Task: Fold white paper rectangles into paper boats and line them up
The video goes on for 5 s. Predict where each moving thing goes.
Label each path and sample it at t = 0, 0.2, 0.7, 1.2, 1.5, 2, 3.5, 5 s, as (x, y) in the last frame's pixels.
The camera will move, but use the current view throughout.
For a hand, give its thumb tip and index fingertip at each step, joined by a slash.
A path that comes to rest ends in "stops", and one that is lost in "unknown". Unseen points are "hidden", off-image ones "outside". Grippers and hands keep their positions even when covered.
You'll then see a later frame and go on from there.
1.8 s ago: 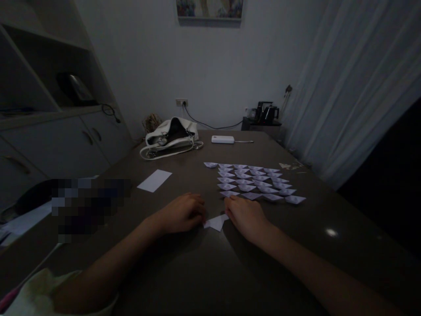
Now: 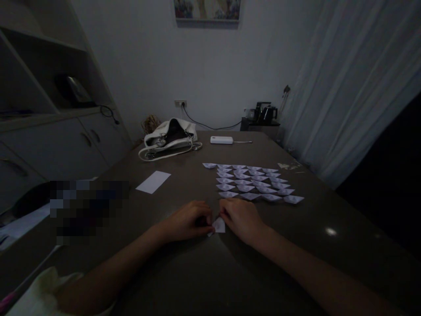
folded white paper: (218, 226) (219, 225) (219, 225) (212, 230) (212, 229) (214, 219) (206, 220) (212, 212)
left hand: (213, 230)/(209, 228) (213, 231)/(209, 228) (213, 230)/(208, 228) (213, 230)/(210, 227) (214, 234)/(210, 228) (206, 217)/(207, 217) (212, 213)/(208, 216) (212, 212)/(211, 209)
right hand: (225, 210)/(224, 213) (227, 207)/(226, 211) (227, 206)/(226, 209) (216, 219)/(215, 223) (217, 221)/(215, 222) (218, 220)/(216, 216) (214, 213)/(213, 214) (215, 210)/(215, 208)

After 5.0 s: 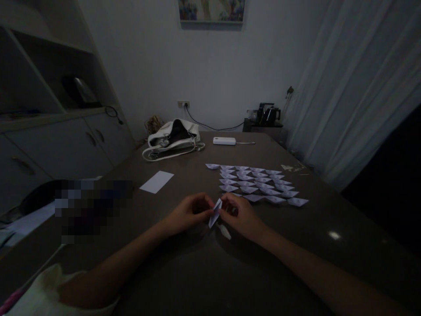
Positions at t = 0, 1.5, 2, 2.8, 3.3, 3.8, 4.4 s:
folded white paper: (216, 213) (219, 218) (211, 200) (217, 209) stops
left hand: (216, 213)/(214, 210) (216, 223)/(218, 214) (212, 202)/(209, 204) (213, 206)/(213, 206) (213, 208)/(213, 208) (217, 215)/(217, 214) (215, 203)/(215, 207)
right hand: (219, 211)/(219, 209) (217, 219)/(217, 209) (220, 202)/(221, 201) (217, 205)/(218, 210) (216, 205)/(222, 212) (220, 212)/(224, 213) (219, 202)/(217, 204)

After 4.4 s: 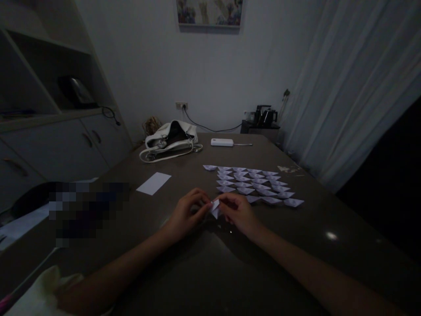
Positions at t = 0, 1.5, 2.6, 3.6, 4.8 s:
folded white paper: (215, 209) (209, 207) (210, 216) stops
left hand: (211, 204)/(211, 209) (209, 208)/(208, 207) (214, 210)/(210, 215) (213, 215)/(209, 214) (211, 212)/(207, 214)
right hand: (216, 203)/(214, 205) (213, 213)/(214, 209) (215, 212)/(215, 215) (214, 215)/(215, 217) (209, 212)/(212, 216)

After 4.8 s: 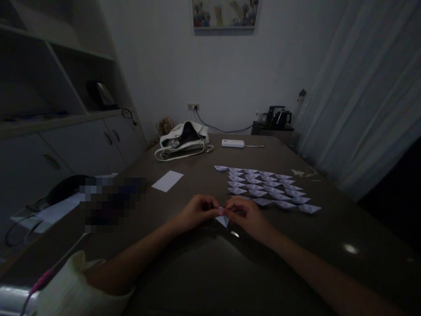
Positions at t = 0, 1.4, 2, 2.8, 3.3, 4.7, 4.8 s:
folded white paper: (223, 219) (224, 210) (226, 202) (227, 202) (228, 205) (229, 197) (229, 197)
left hand: (224, 211)/(220, 213) (224, 205)/(223, 207) (231, 195)/(227, 209) (232, 196)/(227, 216) (232, 196)/(228, 219) (230, 194)/(226, 212) (230, 194)/(226, 212)
right hand: (223, 212)/(225, 216) (224, 206)/(226, 216) (226, 195)/(225, 208) (226, 201)/(227, 218) (231, 195)/(226, 217) (226, 200)/(226, 214) (226, 200)/(226, 213)

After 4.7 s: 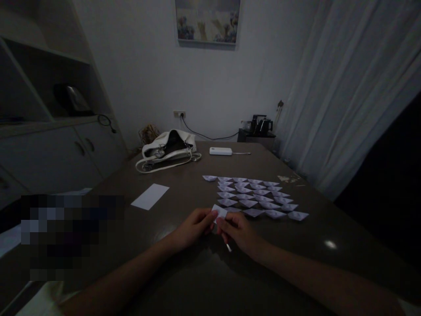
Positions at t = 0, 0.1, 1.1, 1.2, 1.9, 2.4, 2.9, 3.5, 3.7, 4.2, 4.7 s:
left hand: (220, 211)/(217, 230) (220, 211)/(217, 230) (221, 214)/(217, 234) (222, 216)/(217, 233) (218, 216)/(214, 229) (221, 222)/(218, 236) (220, 219)/(216, 233) (218, 218)/(212, 231) (218, 219)/(212, 231) (220, 221)/(212, 234) (219, 212)/(209, 236)
right hand: (216, 218)/(217, 233) (216, 217)/(217, 232) (217, 222)/(218, 234) (217, 221)/(218, 234) (222, 216)/(223, 233) (216, 223)/(221, 239) (219, 219)/(219, 236) (222, 217)/(221, 239) (223, 216)/(221, 240) (222, 217)/(220, 242) (225, 216)/(219, 243)

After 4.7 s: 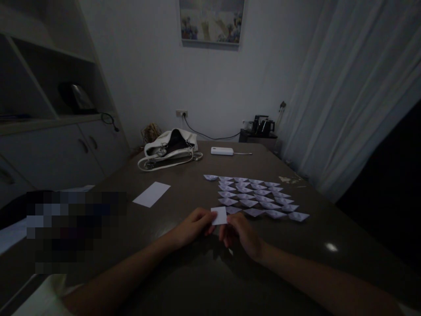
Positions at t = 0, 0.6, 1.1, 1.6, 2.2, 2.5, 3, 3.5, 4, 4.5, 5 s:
folded white paper: (219, 216) (219, 220) (218, 223) (218, 225) (214, 220) (215, 222) (217, 219) (217, 220) (216, 223) (217, 221) (215, 218)
left hand: (219, 211)/(209, 234) (219, 213)/(216, 231) (218, 216)/(212, 230) (221, 212)/(213, 225) (223, 220)/(217, 227) (223, 222)/(219, 228) (222, 223)/(218, 230) (223, 225)/(219, 233) (222, 227)/(218, 235) (221, 224)/(217, 232) (218, 218)/(215, 228)
right hand: (226, 214)/(219, 241) (224, 214)/(221, 239) (223, 216)/(224, 239) (223, 222)/(227, 247) (221, 223)/(224, 248) (220, 222)/(224, 248) (221, 223)/(225, 247) (220, 221)/(222, 244) (221, 218)/(224, 238) (223, 220)/(226, 240) (222, 222)/(224, 241)

